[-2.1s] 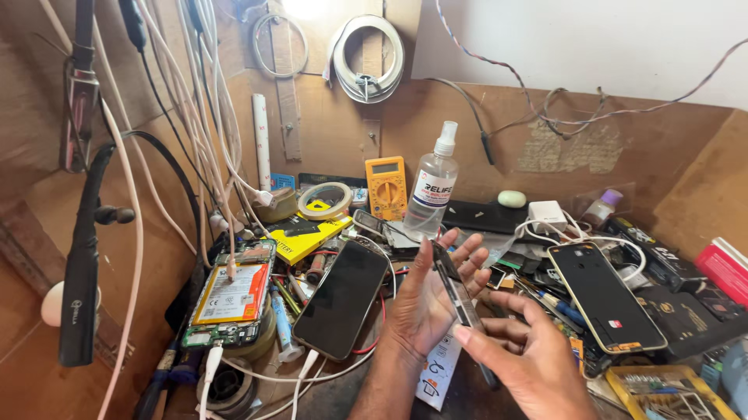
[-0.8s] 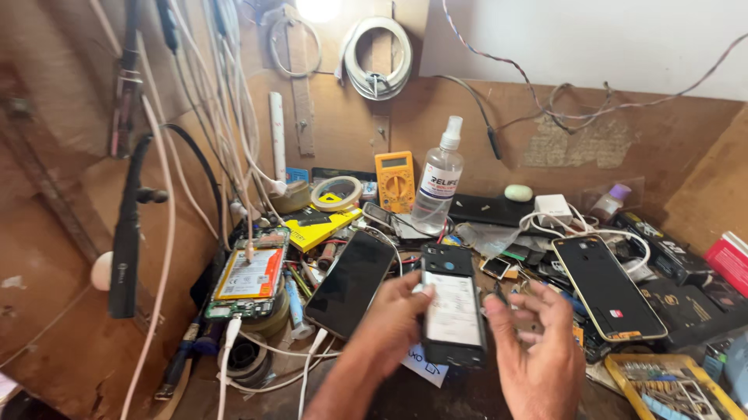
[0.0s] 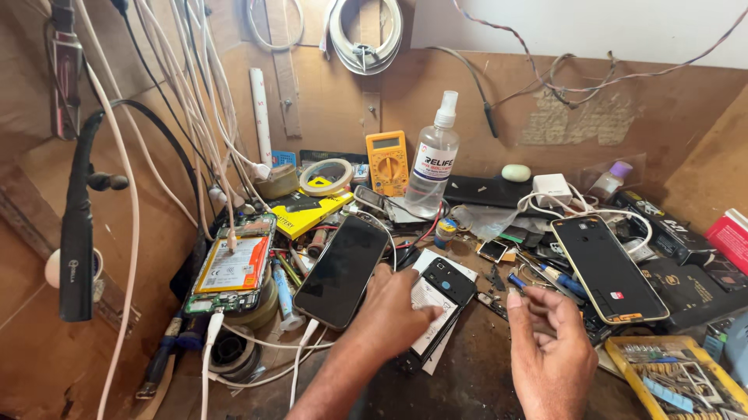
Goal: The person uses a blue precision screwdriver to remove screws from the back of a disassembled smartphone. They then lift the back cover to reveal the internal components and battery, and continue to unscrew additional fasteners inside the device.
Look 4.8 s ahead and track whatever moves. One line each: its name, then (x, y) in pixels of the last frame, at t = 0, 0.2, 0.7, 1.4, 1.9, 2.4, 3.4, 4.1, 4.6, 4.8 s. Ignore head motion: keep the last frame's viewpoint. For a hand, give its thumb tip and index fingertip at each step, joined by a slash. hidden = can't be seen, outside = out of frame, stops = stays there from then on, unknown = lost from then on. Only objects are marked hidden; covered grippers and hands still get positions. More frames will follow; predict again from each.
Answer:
black smartphone with exposed white battery: (435, 308) (434, 305) (422, 286) stops
left hand: (437, 312)/(412, 277) (448, 339)/(411, 278) (434, 321)/(403, 260) (437, 310)/(406, 262) (432, 312)/(408, 274) (433, 328)/(404, 280) (438, 329)/(404, 274) stops
right hand: (514, 296)/(528, 292) (515, 303)/(524, 297) (527, 301)/(528, 297) (504, 321)/(514, 320) (494, 320)/(511, 325) (469, 304)/(475, 303) (473, 306)/(480, 302) (484, 304)/(489, 301) (467, 299)/(488, 308) (473, 299)/(490, 306)

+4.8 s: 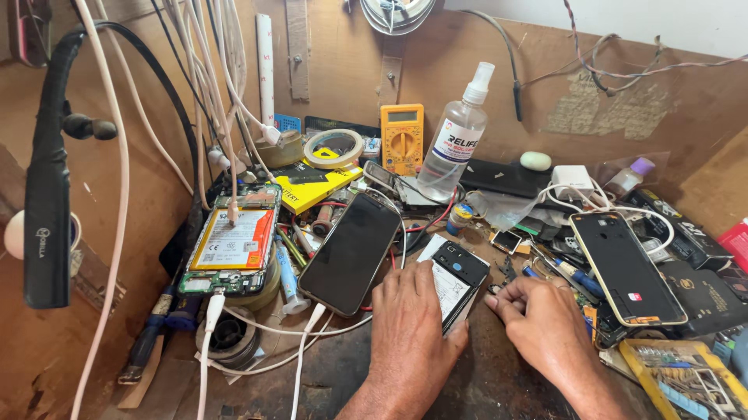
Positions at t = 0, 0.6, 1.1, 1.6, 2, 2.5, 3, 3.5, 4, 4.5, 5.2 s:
black smartphone with exposed white battery: (449, 283) (436, 281) (442, 269) stops
blue precision screwdriver: (531, 271) (531, 271) (531, 271) (531, 271) (531, 271) (531, 271) (541, 282) (515, 226) (480, 217) (469, 222) (468, 223)
left hand: (462, 327)/(427, 264) (489, 337)/(457, 286) (496, 337)/(458, 290) (496, 334)/(460, 294) (493, 333)/(459, 293) (488, 330)/(456, 286) (489, 324)/(462, 280) (483, 318)/(453, 273) stops
right hand: (490, 298)/(506, 306) (486, 260)/(488, 261) (441, 249)/(443, 247) (437, 251)/(440, 247) (438, 248)/(441, 248) (532, 254)/(536, 252) (546, 290)/(558, 291) (514, 217)/(528, 202) (478, 215)/(495, 181) (470, 222)/(486, 189) (469, 223)/(487, 189)

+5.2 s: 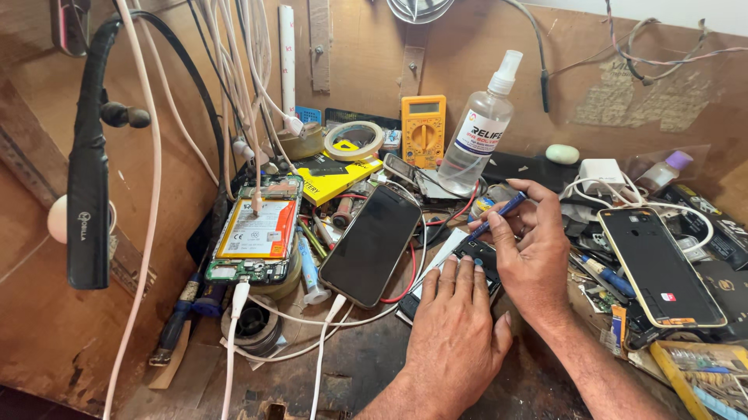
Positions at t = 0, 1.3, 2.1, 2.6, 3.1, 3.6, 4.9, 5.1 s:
blue precision screwdriver: (496, 216) (492, 205) (502, 223) (499, 225) (496, 225) (481, 213) (480, 207) (479, 207)
right hand: (491, 216)/(510, 182) (479, 208)/(487, 187) (499, 217)/(512, 193) (498, 218)/(511, 195) (494, 218)/(506, 196) (467, 215)/(478, 199) (463, 215)/(480, 198) (461, 218)/(477, 198)

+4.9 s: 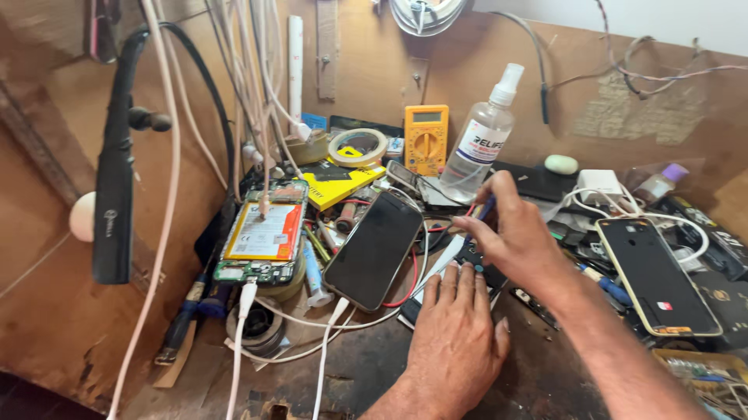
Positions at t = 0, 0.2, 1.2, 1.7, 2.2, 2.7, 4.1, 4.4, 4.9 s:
black smartphone with exposed white battery: (462, 268) (462, 268) (462, 268) (462, 268) (462, 268) (462, 268) (471, 280) (471, 258) (494, 260)
blue precision screwdriver: (482, 213) (479, 213) (477, 213) (476, 215) (478, 216) (476, 213) (561, 272) (557, 273) (544, 275)
left hand: (502, 324)/(473, 273) (505, 325)/(475, 275) (504, 325)/(474, 274) (504, 326)/(473, 274) (502, 326)/(472, 274) (502, 325)/(472, 276) (474, 314)/(437, 239) (485, 288)/(430, 220) (520, 282)/(452, 217)
right hand: (463, 221)/(481, 205) (462, 225)/(477, 205) (456, 225)/(476, 205) (456, 227)/(478, 205) (455, 226)/(477, 204) (460, 227)/(473, 203) (538, 256)/(554, 256) (522, 259)/(513, 276) (516, 267)/(512, 282)

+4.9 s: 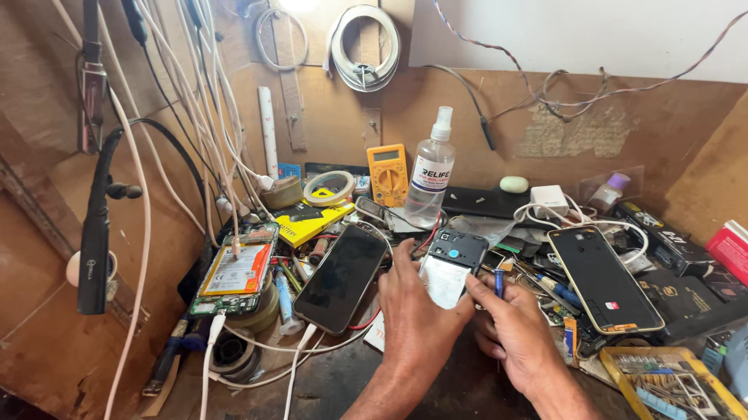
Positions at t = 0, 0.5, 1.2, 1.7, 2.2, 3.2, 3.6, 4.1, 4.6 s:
black smartphone with exposed white battery: (446, 275) (465, 298) (451, 288) (459, 287) (464, 288) (463, 288) (465, 285) (468, 285) (467, 294)
blue precision screwdriver: (499, 286) (500, 287) (530, 318) (535, 299) (539, 291) (539, 327) (549, 318) (559, 313) (542, 285)
left hand: (473, 294)/(408, 241) (425, 233)/(451, 248) (430, 241)/(427, 238) (425, 235)/(423, 244) (429, 235)/(421, 249) (428, 236)/(421, 252) (409, 230)/(423, 251) (395, 225)/(423, 244) (420, 235)/(424, 252)
right hand: (474, 281)/(472, 295) (487, 285)/(480, 284) (512, 265)/(486, 298) (499, 301)/(496, 299) (510, 284)/(500, 294) (504, 321)/(505, 282) (517, 309)/(518, 295) (528, 298)/(520, 298) (506, 281)/(501, 278)

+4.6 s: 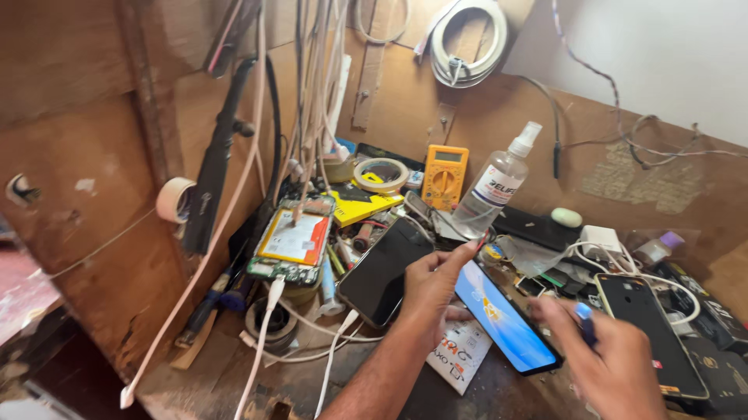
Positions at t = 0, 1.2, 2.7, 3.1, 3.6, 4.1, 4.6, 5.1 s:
black smartphone with exposed white battery: (505, 316) (503, 316) (503, 316) (511, 311) (476, 309) (434, 322) (453, 319) (468, 317)
blue precision screwdriver: (586, 325) (552, 285) (574, 294) (578, 332) (540, 343) (600, 354) (569, 340) (555, 355)
left hand: (471, 245)/(466, 263) (467, 250)/(466, 267) (467, 246)/(465, 265) (466, 240)/(481, 246) (470, 269)/(479, 265) (453, 295)/(441, 280) (474, 326)/(446, 281) (473, 350)/(458, 289)
right hand: (548, 313)/(539, 308) (508, 293)/(505, 305) (524, 294)/(525, 305) (544, 340)/(533, 338) (488, 336)/(525, 326) (580, 354)/(572, 347) (557, 346)/(545, 340) (530, 358)/(534, 359)

